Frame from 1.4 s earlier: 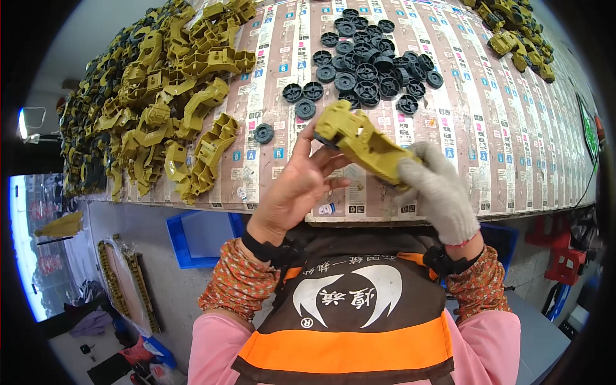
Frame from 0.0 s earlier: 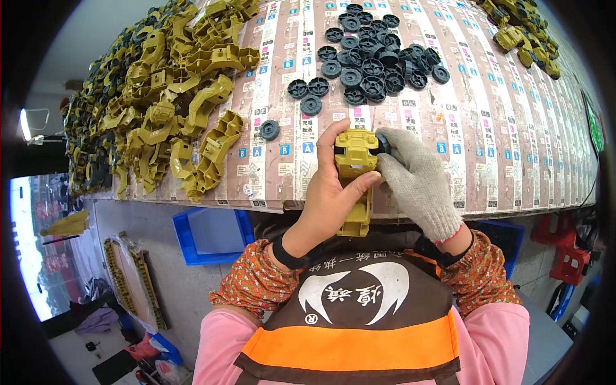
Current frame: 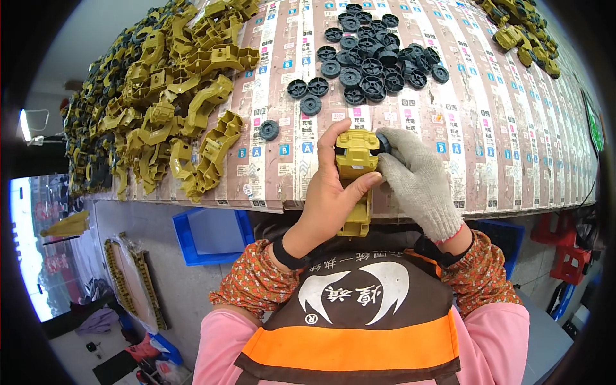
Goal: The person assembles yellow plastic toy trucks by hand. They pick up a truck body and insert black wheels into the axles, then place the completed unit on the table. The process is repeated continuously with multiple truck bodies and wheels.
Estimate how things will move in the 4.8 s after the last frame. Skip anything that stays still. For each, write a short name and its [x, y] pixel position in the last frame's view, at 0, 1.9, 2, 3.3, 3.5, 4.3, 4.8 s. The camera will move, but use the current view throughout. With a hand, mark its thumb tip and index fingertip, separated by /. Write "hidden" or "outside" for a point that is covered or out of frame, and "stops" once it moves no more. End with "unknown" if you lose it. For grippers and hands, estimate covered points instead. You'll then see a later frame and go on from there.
yellow toy truck body: [356, 178] [331, 156] [331, 157] [462, 24] hidden hidden hidden
yellow toy truck body: [218, 147] [218, 147] [218, 147] [218, 147] [218, 147] [217, 120] [289, 163]
black toy wheel: [382, 143] [329, 107] [330, 108] hidden hidden hidden hidden
black toy wheel: hidden [372, 173] [372, 175] [475, 53] hidden hidden hidden
black toy wheel: [417, 80] [417, 80] [417, 80] [417, 80] [417, 80] [417, 80] [408, 101]
left hand: [377, 178]/[348, 123] [338, 132]/[295, 99] [339, 134]/[294, 99] [304, 127]/[298, 97] [238, 135]/[234, 117] [225, 131]/[199, 109] [256, 141]/[281, 126]
right hand: [387, 156]/[383, 134] [378, 182]/[373, 158] [380, 186]/[372, 160] [483, 31]/[469, 24] unknown

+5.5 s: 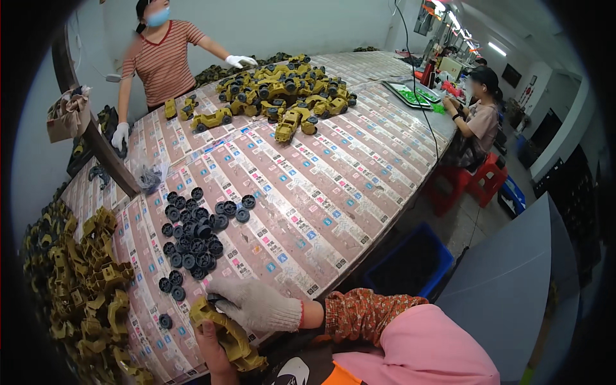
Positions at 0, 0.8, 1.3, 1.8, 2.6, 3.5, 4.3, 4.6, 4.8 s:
yellow toy truck body: [227, 334] [239, 330] [241, 330] [248, 330] [218, 331] [205, 327] [238, 333] [231, 311] [207, 308]
black toy wheel: [216, 299] [225, 296] [228, 297] [217, 298] [199, 299] [176, 299] [209, 318] [221, 324] [231, 329]
black toy wheel: [243, 216] [243, 216] [243, 216] [243, 216] [246, 231] [235, 322] [204, 320] [194, 318] [185, 317]
left hand: [203, 319]/[205, 303] [224, 315]/[214, 300] [237, 315]/[213, 299] [256, 323]/[225, 303] [198, 311]/[197, 301] [193, 313]/[171, 304] [242, 327]/[210, 294] [179, 326]/[191, 298] [188, 318]/[182, 296]
right hand: [219, 303]/[212, 288] [236, 300]/[226, 289] [240, 301]/[227, 287] [253, 312]/[241, 302] [247, 228]/[246, 222] [246, 326]/[235, 318] [237, 311]/[218, 289] [241, 289]/[238, 284] [235, 305]/[238, 298]

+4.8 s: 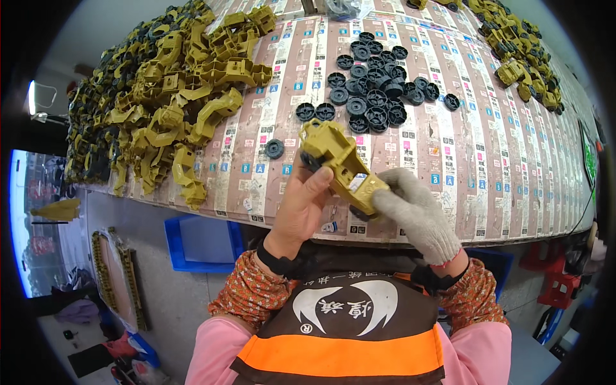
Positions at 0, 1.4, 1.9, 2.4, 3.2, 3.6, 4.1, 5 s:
yellow toy truck body: [345, 168] [347, 203] [355, 204] [365, 204] [326, 178] [320, 180] [345, 173] hidden
black toy wheel: [309, 161] [330, 178] [340, 185] [354, 179] [312, 169] [289, 164] [313, 167] hidden
black toy wheel: [397, 116] [374, 169] [380, 187] [388, 184] [329, 137] [323, 142] hidden hidden
black toy wheel: [451, 102] [451, 102] [451, 102] [451, 102] [367, 196] [363, 208] hidden hidden
left hand: [319, 166]/[321, 136] [360, 195]/[336, 153] [369, 209]/[347, 159] [378, 206]/[361, 155] [326, 155]/[315, 140] [329, 165]/[292, 138] [366, 182]/[312, 138] [185, 175]/[172, 163]
right hand: [382, 189]/[381, 181] [376, 180]/[373, 161] [383, 197]/[379, 178] [421, 127]/[415, 120] [374, 202]/[371, 180] [373, 223]/[366, 195] [354, 230]/[369, 188] [500, 52]/[494, 47]

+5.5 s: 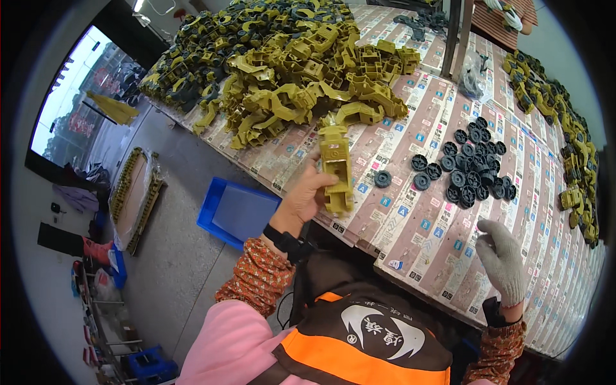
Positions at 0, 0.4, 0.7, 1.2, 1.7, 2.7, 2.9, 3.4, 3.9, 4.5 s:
yellow toy truck body: [335, 166] [343, 186] [344, 210] [393, 246] [404, 252] [373, 239] [377, 239] [383, 232] [389, 230] [410, 243]
black toy wheel: [382, 179] [382, 179] [396, 194] [422, 223] [431, 230] [390, 205] [393, 205] [395, 193] [397, 196] hidden
black toy wheel: [421, 181] [421, 181] [421, 181] [421, 181] [421, 181] hidden hidden [408, 246] [403, 254] hidden
left hand: [333, 174]/[331, 155] [341, 177]/[354, 169] [334, 188]/[356, 186] [401, 233]/[400, 209] [415, 249]/[408, 215] [380, 209]/[382, 205] [382, 210]/[386, 206] [383, 202]/[387, 195] [390, 211]/[384, 189] [423, 241]/[416, 200]
right hand: [484, 239]/[482, 224] [417, 194]/[416, 186] [384, 190]/[382, 178] [425, 233]/[423, 209] [431, 242]/[433, 221] [430, 193]/[427, 182] [441, 202]/[440, 191] [415, 253]/[412, 236] [408, 264]/[405, 249] [424, 264]/[425, 233]

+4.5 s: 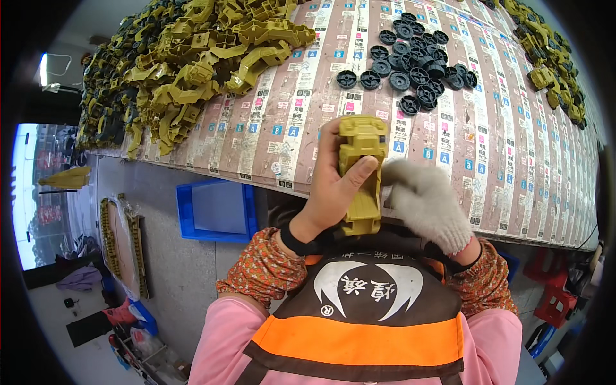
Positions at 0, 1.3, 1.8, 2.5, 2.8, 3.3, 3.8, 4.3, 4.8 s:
yellow toy truck body: [362, 173] [349, 176] [360, 182] [371, 185] [340, 171] [335, 160] [334, 160] [357, 146] hidden
black toy wheel: hidden hidden [342, 150] [356, 166] [319, 142] [310, 138] [300, 134] [321, 127] hidden
black toy wheel: [425, 94] [429, 96] [389, 147] [365, 141] [353, 138] [342, 120] [336, 120] hidden hidden
black toy wheel: [409, 105] [409, 105] [409, 105] [409, 105] [407, 103] [377, 170] [375, 189] hidden hidden
left hand: [379, 166]/[355, 121] [345, 146]/[346, 127] [365, 158]/[358, 132] [389, 194]/[368, 137] [345, 145]/[334, 121] [326, 128]/[325, 117] [330, 131]/[306, 109] [360, 133]/[315, 100] [273, 106]/[263, 89]
right hand: [396, 190]/[383, 155] [428, 96]/[438, 89] [391, 158]/[391, 136] [399, 170]/[396, 160] [413, 105]/[421, 101] [381, 177]/[382, 162] [381, 204]/[377, 179] [371, 203]/[386, 162] [545, 79]/[542, 63]

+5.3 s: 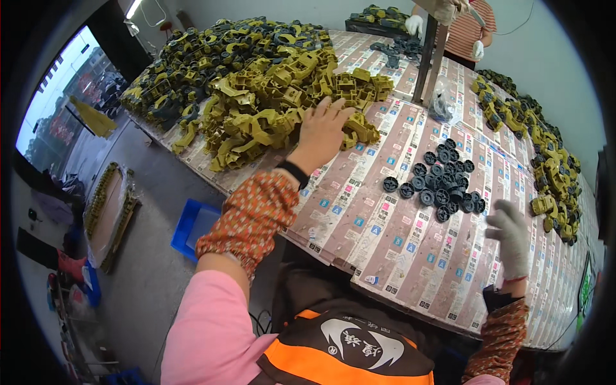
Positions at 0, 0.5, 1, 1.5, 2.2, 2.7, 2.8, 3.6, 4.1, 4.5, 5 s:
yellow toy truck body: [354, 123] [356, 108] [332, 213] [362, 251] [376, 264] [371, 252] [369, 249] [357, 244] [363, 241] [393, 257] [368, 243]
black toy wheel: [390, 184] [390, 184] [387, 190] [398, 229] hidden hidden hidden [368, 207] [377, 214] [416, 228] [387, 209]
left hand: [334, 131]/[345, 109] [354, 120]/[349, 103] [332, 199]/[345, 192] [370, 238]/[373, 234] [384, 267]/[376, 240] [384, 241]/[382, 225] [383, 236]/[378, 221] [362, 228]/[364, 224] [374, 241]/[358, 217] [397, 265]/[390, 233] [366, 219]/[379, 223]
right hand: [498, 211]/[496, 200] [432, 217]/[433, 211] [393, 192]/[393, 182] [398, 233]/[397, 222] [401, 258]/[403, 245] [423, 198]/[424, 186] [427, 199]/[425, 189] [390, 271]/[387, 252] [384, 281]/[383, 257] [397, 276]/[386, 263] [442, 217]/[446, 205]

